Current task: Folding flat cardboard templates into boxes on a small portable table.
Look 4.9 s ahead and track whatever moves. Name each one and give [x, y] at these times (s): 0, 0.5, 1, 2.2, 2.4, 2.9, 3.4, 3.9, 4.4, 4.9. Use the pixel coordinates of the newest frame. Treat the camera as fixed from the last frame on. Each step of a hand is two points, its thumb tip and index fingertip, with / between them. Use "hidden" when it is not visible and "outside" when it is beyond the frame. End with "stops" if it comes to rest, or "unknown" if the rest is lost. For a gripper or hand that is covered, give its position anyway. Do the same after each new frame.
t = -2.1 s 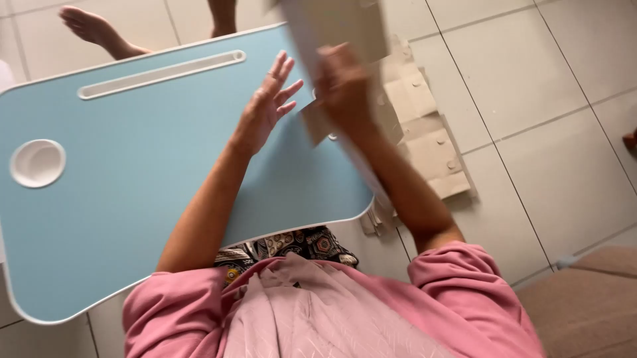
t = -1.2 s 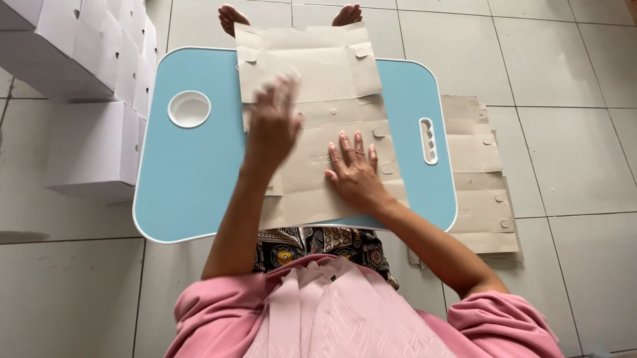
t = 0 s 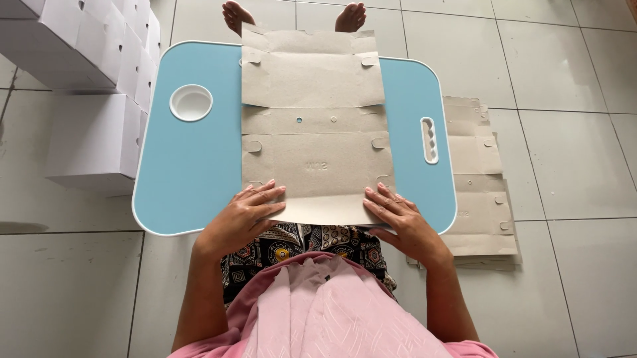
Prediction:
cardboard box template, tan inside and white outside: [316, 126] [319, 123] [319, 121] [318, 124] [323, 140] [323, 121] [325, 114] stops
left hand: [276, 222]/[285, 206] [259, 181]/[253, 156] [328, 222]/[323, 191] [266, 216]/[282, 183] [266, 224]/[277, 203] [261, 166]/[228, 136] [349, 155]/[355, 128] [354, 152]/[358, 128] [355, 151]/[356, 118] [326, 114]/[330, 93]
right hand: [369, 232]/[362, 201] [380, 177]/[378, 168] [309, 215]/[318, 178] [352, 234]/[371, 184] [373, 231]/[375, 205] [410, 161]/[409, 165] [383, 114]/[389, 97] [345, 60]/[351, 55] [355, 49]/[358, 53] [344, 81]/[346, 76]

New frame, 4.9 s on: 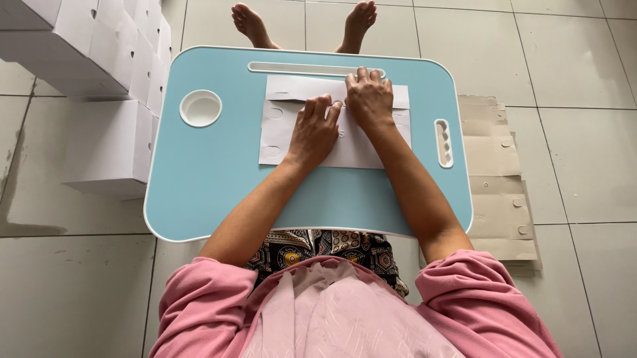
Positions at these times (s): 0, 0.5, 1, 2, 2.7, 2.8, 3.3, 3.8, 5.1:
cardboard box template, tan inside and white outside: [335, 121] [320, 121] [323, 120] [325, 124] [326, 123] [327, 124] [325, 123] [327, 122] [330, 120]
left hand: [335, 125]/[339, 104] [318, 113]/[308, 89] [311, 108]/[293, 85] [293, 95]/[281, 72] [299, 98]/[281, 76] [299, 99]/[281, 76] [357, 127]/[352, 101] [335, 113]/[327, 90] [295, 96]/[280, 73]
right hand: [353, 90]/[356, 85] [321, 107]/[318, 85] [348, 109]/[365, 88] [349, 104]/[355, 87] [346, 100]/[355, 79] [362, 100]/[373, 80] [365, 101]/[374, 81] [365, 100]/[375, 79] [319, 89]/[335, 69]

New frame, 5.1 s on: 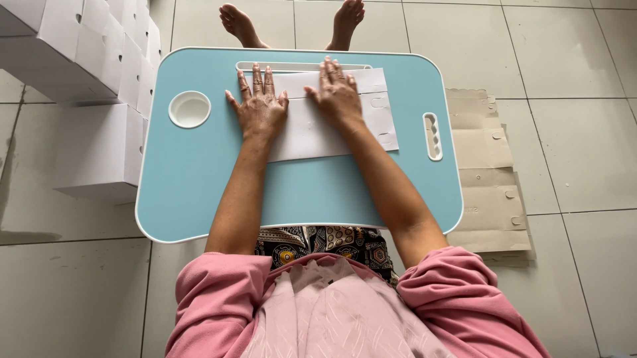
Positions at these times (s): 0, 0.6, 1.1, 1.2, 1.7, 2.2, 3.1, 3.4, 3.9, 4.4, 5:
cardboard box template, tan inside and white outside: [318, 114] [318, 114] [319, 114] [319, 113] [319, 112] [318, 111] [320, 109] [322, 108] [322, 111] [327, 104] [322, 129]
left hand: [283, 91]/[267, 68] [359, 135]/[358, 105] [299, 104]/[291, 78] [280, 96]/[268, 71] [277, 93]/[266, 70] [278, 92]/[266, 70] [278, 91]/[272, 69] [319, 120]/[311, 87] [321, 130]/[313, 90] [296, 102]/[293, 80] [304, 201]/[296, 193]
right hand: [307, 83]/[322, 63] [359, 84]/[375, 66] [363, 84]/[375, 68] [363, 84]/[373, 69] [280, 119]/[280, 93] [350, 92]/[357, 72] [371, 94]/[373, 91] [365, 96]/[373, 87] [364, 90]/[377, 90] [385, 100]/[401, 101] [372, 200]/[367, 196]

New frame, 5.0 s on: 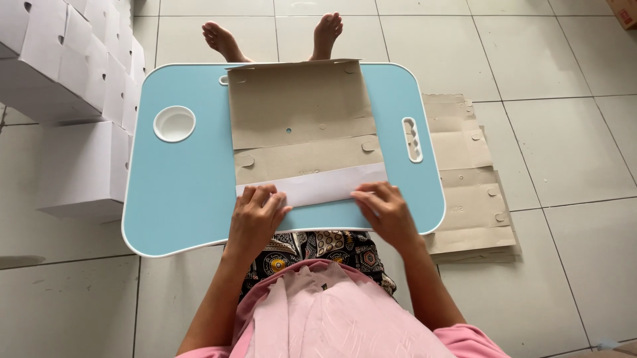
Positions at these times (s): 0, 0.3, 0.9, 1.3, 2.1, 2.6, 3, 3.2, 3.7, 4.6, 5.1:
left hand: [290, 204]/[283, 197] [284, 202]/[275, 181] [257, 214]/[250, 192] [244, 214]/[256, 213] [257, 203]/[225, 168] [276, 207]/[263, 182] [276, 212]/[289, 201] [284, 220]/[296, 203] [336, 246]/[343, 202] [338, 243]/[340, 206] [237, 195]/[224, 171]
right hand: [357, 200]/[352, 196] [313, 205]/[303, 189] [371, 185]/[378, 158] [391, 188]/[382, 172] [374, 206]/[375, 181] [348, 206]/[357, 174] [354, 205]/[356, 184] [356, 207]/[344, 198] [379, 206]/[356, 181] [340, 193]/[333, 176] [343, 193]/[334, 175]

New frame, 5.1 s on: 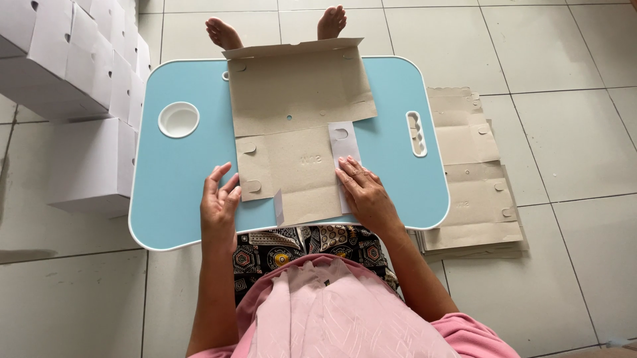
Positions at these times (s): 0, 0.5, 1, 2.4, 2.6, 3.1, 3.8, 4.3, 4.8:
cardboard box template, tan inside and white outside: [304, 124] [303, 124] [304, 121] [303, 126] [301, 127] [302, 127] [303, 125] [302, 132] [300, 158]
left hand: [238, 189]/[226, 165] [271, 172]/[280, 159] [339, 175]/[351, 154] [234, 106]/[224, 77] [238, 105]/[238, 80] [271, 121]/[271, 106] [271, 119]/[272, 116] [236, 104]/[236, 90] [229, 108]/[219, 85]
right hand: [345, 188]/[335, 170] [344, 187]/[335, 170] [363, 173]/[354, 164] [328, 101]/[326, 101] [328, 102]/[325, 102] [328, 103]/[324, 102] [334, 86]/[336, 61] [307, 101]/[310, 88] [305, 93]/[300, 71]

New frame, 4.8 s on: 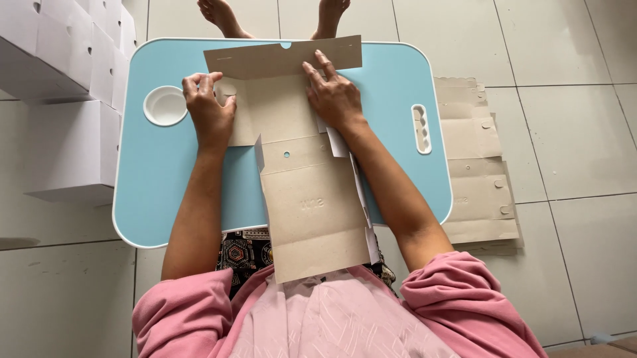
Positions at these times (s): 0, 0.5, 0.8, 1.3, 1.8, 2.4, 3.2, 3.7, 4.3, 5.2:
cardboard box template, tan inside and white outside: [305, 155] [304, 155] [305, 156] [306, 156] [302, 154] [303, 153] [303, 150] [296, 141] [289, 143] [297, 137]
left hand: [230, 100]/[221, 75] [263, 111]/[271, 100] [266, 110]/[259, 83] [273, 112]/[237, 71] [279, 96]/[260, 67] [281, 94]/[263, 65] [266, 80]/[255, 55] [255, 128]/[254, 106] [272, 205]/[267, 176] [287, 246]/[277, 218]
right hand: [312, 86]/[307, 62] [312, 74]/[307, 57] [335, 69]/[356, 37] [309, 78]/[318, 53] [305, 80]/[317, 56] [305, 64]/[316, 44] [348, 232]/[353, 191] [334, 221]/[342, 183] [333, 214]/[341, 181] [333, 240]/[339, 213]

